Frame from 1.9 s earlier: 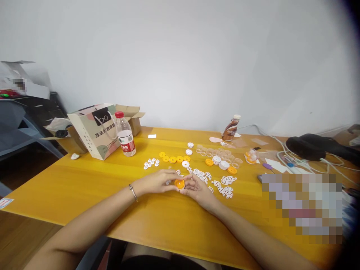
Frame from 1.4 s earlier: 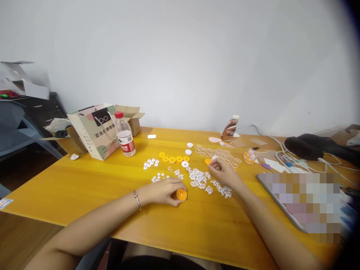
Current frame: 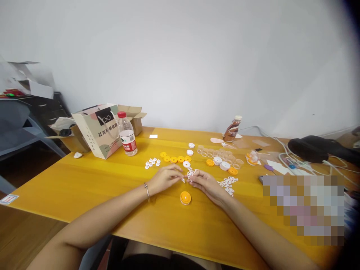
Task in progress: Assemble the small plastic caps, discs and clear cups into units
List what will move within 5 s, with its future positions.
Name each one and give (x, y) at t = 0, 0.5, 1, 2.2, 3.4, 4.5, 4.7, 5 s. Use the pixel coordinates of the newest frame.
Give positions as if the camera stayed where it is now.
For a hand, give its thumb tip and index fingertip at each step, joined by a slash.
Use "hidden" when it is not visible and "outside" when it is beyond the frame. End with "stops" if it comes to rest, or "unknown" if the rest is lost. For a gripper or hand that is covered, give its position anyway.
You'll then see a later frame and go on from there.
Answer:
left hand: (181, 177)/(185, 177) (182, 180)/(187, 176) (184, 176)/(184, 170) (183, 179)/(191, 174) (179, 176)/(180, 173) (184, 174)/(188, 171) stops
right hand: (192, 177)/(194, 178) (192, 176)/(193, 177) (191, 175)/(190, 175) (188, 177)/(184, 177) (191, 175)/(190, 169) (189, 176)/(187, 170) stops

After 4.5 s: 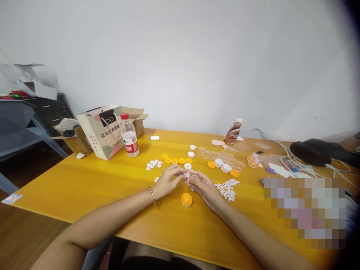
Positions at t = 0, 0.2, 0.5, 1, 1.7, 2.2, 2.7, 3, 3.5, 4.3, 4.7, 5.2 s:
orange cap in clear shell: (187, 200) (187, 200) (187, 200) (187, 200) (187, 200) (187, 200) (191, 192) (192, 190) (192, 183) stops
white perforated plastic piece: (188, 175) (188, 175) (188, 175) (188, 177) (188, 194) (188, 195) (193, 188) (194, 186) (192, 180) hidden hidden hidden
clear plastic cup: hidden hidden hidden hidden hidden hidden hidden (204, 150) (196, 152) (188, 178) stops
left hand: (186, 176)/(190, 172) (185, 176)/(190, 172) (185, 176)/(189, 172) (187, 176)/(188, 175) (188, 197)/(189, 194) (188, 199)/(187, 197) (198, 153)/(202, 146) (203, 151)/(207, 149) (197, 152)/(199, 148) (190, 181)/(190, 175) (189, 179)/(184, 178) (188, 180)/(186, 176)
right hand: (191, 178)/(189, 172) (189, 179)/(189, 173) (189, 179)/(189, 175) (189, 180)/(189, 176) (188, 210)/(189, 196) (189, 204)/(188, 197) (191, 199)/(191, 189) (193, 198)/(192, 188) (193, 190)/(190, 181) (189, 185)/(186, 181) stops

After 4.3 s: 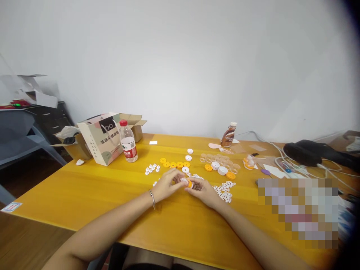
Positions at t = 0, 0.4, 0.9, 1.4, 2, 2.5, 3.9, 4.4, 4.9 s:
orange cap in clear shell: (190, 184) (188, 186) (189, 184) (190, 185) (189, 185) (189, 184) (237, 153) (241, 159) (246, 165)
clear plastic cup: (184, 181) (185, 185) (185, 182) (186, 183) (187, 185) (185, 183) (238, 149) (243, 155) (248, 161)
left hand: (187, 184)/(186, 178) (185, 182)/(181, 181) (185, 183)/(183, 179) (182, 186)/(189, 183) (184, 182)/(185, 183) (183, 182)/(187, 179) (179, 176)/(182, 169) (162, 158)/(165, 155) (152, 162)/(153, 162)
right hand: (186, 188)/(183, 184) (185, 190)/(182, 183) (185, 188)/(183, 182) (186, 188)/(182, 186) (186, 189)/(184, 185) (186, 188)/(182, 185) (233, 154)/(236, 151) unknown

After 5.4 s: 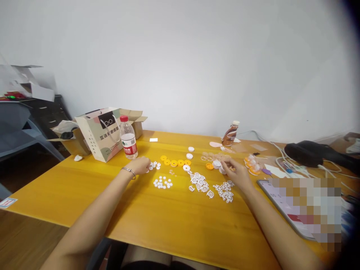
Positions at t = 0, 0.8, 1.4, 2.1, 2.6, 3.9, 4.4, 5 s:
small white disc: (151, 167) (182, 199) (182, 199) (182, 199) (183, 199) hidden hidden hidden
yellow plastic disc: (167, 162) (168, 162) (183, 188) (183, 198) (183, 198) (185, 196) stops
left hand: (146, 168)/(146, 169) (171, 168)/(171, 169) (178, 189)/(180, 191) (170, 171)/(171, 172) (170, 172)/(171, 173) (184, 196)/(180, 195) stops
right hand: (222, 163)/(221, 164) (217, 165)/(216, 166) (217, 165)/(216, 166) (197, 181)/(196, 183) (184, 206)/(183, 195) (184, 202)/(185, 195) stops

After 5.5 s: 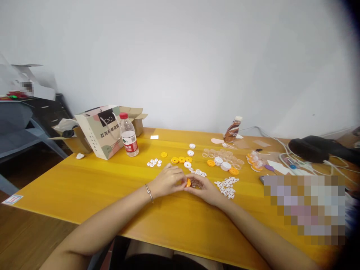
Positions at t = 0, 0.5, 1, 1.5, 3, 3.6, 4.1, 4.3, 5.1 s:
left hand: (187, 185)/(185, 184) (171, 176)/(172, 178) (170, 183)/(172, 184) (187, 180)/(186, 180) (163, 184)/(165, 184) (173, 175)/(175, 178) (182, 177)/(184, 175) (184, 177)/(185, 180) (186, 179)/(185, 175)
right hand: (186, 189)/(183, 182) (189, 182)/(186, 172) (189, 182)/(187, 171) (188, 183)/(185, 174) (190, 181)/(188, 175) (189, 182)/(186, 175) (188, 184)/(189, 177) (186, 185)/(189, 180) (185, 185)/(187, 180)

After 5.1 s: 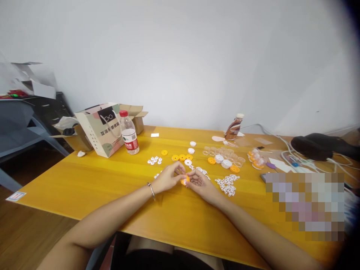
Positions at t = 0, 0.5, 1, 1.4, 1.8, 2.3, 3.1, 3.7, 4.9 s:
yellow plastic disc: (185, 180) (191, 170) (223, 152) (222, 152) (215, 155) (194, 170) (193, 173) (192, 173) hidden
white round cap: (219, 158) (219, 158) (213, 156) (209, 154) (205, 153) (186, 164) (189, 172) (188, 173) (187, 194)
left hand: (186, 176)/(185, 172) (182, 168)/(183, 169) (206, 164)/(209, 159) (221, 159)/(220, 155) (203, 155)/(202, 155) (186, 168)/(188, 159) (191, 178)/(192, 167) (190, 177)/(192, 172) (190, 182)/(197, 180)
right hand: (186, 182)/(187, 178) (193, 176)/(191, 166) (220, 155)/(225, 149) (220, 156)/(224, 149) (213, 158)/(218, 152) (193, 174)/(195, 166) (191, 178)/(191, 169) (191, 179)/(191, 172) (219, 181)/(221, 178)

